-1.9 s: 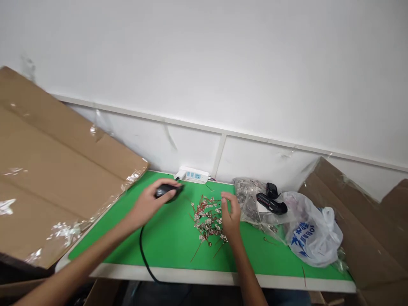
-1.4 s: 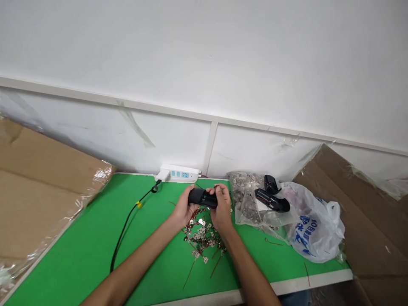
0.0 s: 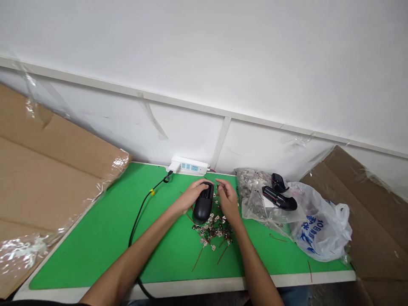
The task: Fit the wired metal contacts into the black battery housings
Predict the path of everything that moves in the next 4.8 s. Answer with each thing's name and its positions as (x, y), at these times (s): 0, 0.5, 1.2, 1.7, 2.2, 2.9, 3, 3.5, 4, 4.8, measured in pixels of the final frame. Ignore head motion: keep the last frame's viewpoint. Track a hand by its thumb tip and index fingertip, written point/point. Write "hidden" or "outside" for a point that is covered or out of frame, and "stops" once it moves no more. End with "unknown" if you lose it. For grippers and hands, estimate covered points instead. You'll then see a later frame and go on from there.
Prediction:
black battery housing: (203, 202) (206, 207) (205, 209) (198, 192) (198, 192) (203, 213) stops
metal contact with wire: hidden hidden hidden hidden (225, 198) (221, 191) (218, 192) (212, 193) stops
left hand: (210, 187)/(214, 185) (212, 190)/(216, 191) (212, 192)/(216, 190) (198, 178)/(200, 178) (198, 178)/(199, 179) (212, 194)/(214, 196) (212, 195)/(214, 197) (211, 193)/(212, 199) (213, 193)/(214, 197) (214, 190)/(214, 196)
right hand: (220, 187)/(216, 182) (220, 191)/(220, 185) (217, 190)/(219, 190) (220, 192)/(221, 189) (227, 201)/(225, 198) (222, 191)/(223, 188) (219, 192)/(220, 188) (214, 196)/(209, 193) (215, 195)/(211, 193) (216, 194)/(214, 191)

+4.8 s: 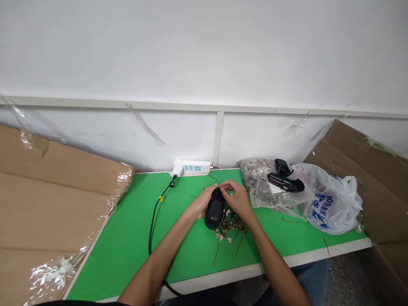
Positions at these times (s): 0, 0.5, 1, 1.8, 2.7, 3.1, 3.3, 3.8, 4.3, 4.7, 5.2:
black battery housing: (214, 209) (216, 207) (219, 209) (218, 197) (229, 171) (232, 172) (230, 172) (228, 173) (224, 173) (196, 165) (191, 166)
left hand: (220, 185)/(221, 191) (220, 185)/(223, 189) (225, 188)/(229, 186) (214, 179)/(218, 179) (222, 184)/(223, 176) (225, 186)/(224, 179) (223, 185)/(222, 181) (223, 184)/(222, 181) (224, 186)/(220, 174) (197, 172)/(202, 172) (186, 170)/(198, 169)
right hand: (223, 189)/(221, 187) (229, 186)/(226, 190) (226, 190)/(225, 196) (221, 190)/(222, 183) (228, 189)/(224, 188) (228, 188)/(224, 186) (226, 189)/(224, 185) (226, 188)/(225, 187) (222, 190)/(226, 195) (217, 199)/(215, 197) (213, 209)/(212, 207)

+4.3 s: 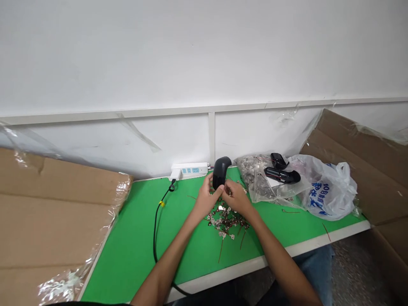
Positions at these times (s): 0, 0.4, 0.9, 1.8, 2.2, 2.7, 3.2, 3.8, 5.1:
black battery housing: (221, 173) (192, 167) (187, 169) (191, 170) (196, 172) (197, 171) (189, 169) (196, 171) (215, 179)
small metal contact plate: hidden hidden hidden hidden hidden hidden (210, 191) (221, 183) (218, 185)
left hand: (222, 185)/(217, 174) (194, 174)/(199, 173) (183, 173)/(195, 170) (186, 174)/(198, 171) (191, 174)/(204, 171) (201, 174)/(201, 171) (199, 174)/(191, 170) (202, 178)/(195, 170) (222, 187)/(217, 180)
right hand: (221, 189)/(225, 194) (216, 198)/(215, 197) (214, 208)/(213, 207) (204, 201)/(206, 199) (206, 200)/(204, 198) (216, 189)/(215, 189) (212, 193)/(214, 192) (223, 185)/(220, 181) (220, 186)/(220, 185)

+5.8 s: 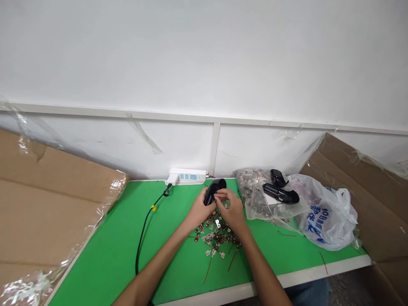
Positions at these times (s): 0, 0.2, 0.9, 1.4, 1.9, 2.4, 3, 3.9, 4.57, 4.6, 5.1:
black battery housing: (214, 191) (213, 192) (213, 192) (213, 192) (213, 192) (212, 194) (212, 196) (211, 196) (193, 203) (192, 203) (202, 212)
left hand: (219, 201)/(216, 192) (218, 201)/(216, 192) (221, 202)/(217, 191) (220, 202)/(217, 192) (219, 202)/(217, 192) (216, 203)/(214, 189) (214, 194)/(212, 188) (211, 193)/(213, 190) (191, 198)/(195, 193) (190, 199)/(195, 193) (196, 214)/(202, 199)
right hand: (218, 198)/(218, 193) (218, 199)/(217, 193) (218, 199)/(217, 195) (218, 199)/(216, 195) (218, 199)/(216, 195) (217, 200)/(213, 198) (215, 199)/(212, 193) (213, 199)/(210, 193) (204, 199)/(206, 182) (201, 200)/(204, 183) (202, 216)/(208, 193)

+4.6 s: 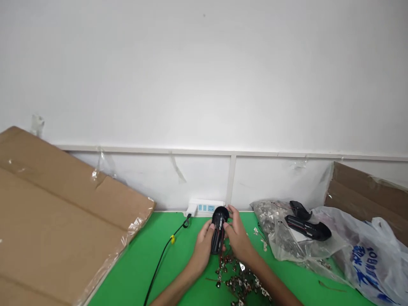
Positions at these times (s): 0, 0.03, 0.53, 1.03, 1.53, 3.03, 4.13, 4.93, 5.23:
black battery housing: (219, 229) (217, 229) (229, 239) (228, 239) (227, 238) (230, 239) (230, 239) (230, 241) (230, 243)
left hand: (217, 222)/(219, 220) (216, 223)/(218, 220) (223, 239)/(227, 225) (226, 245)/(227, 229) (225, 245)/(228, 230) (226, 252)/(229, 231) stops
right hand: (229, 224)/(230, 206) (226, 226)/(228, 207) (229, 244)/(233, 218) (227, 247)/(233, 219) (226, 248)/(232, 220) (229, 252)/(231, 223) stops

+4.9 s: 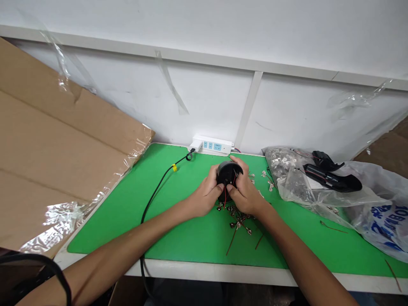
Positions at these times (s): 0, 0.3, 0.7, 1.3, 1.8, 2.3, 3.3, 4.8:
black battery housing: (228, 177) (227, 178) (226, 178) (223, 168) (225, 165) (225, 167) (233, 176) (248, 175)
left hand: (224, 184)/(229, 167) (223, 185)/(228, 167) (222, 186)/(228, 165) (221, 169)/(223, 162) (223, 172)/(222, 161) (223, 173)/(224, 164) (232, 178)/(236, 175) (236, 186)/(233, 173)
right hand: (227, 185)/(231, 158) (226, 186)/(230, 159) (225, 186)/(231, 160) (224, 177)/(220, 173) (228, 177)/(221, 172) (228, 177)/(221, 175) (242, 163)/(232, 159) (244, 161)/(235, 164)

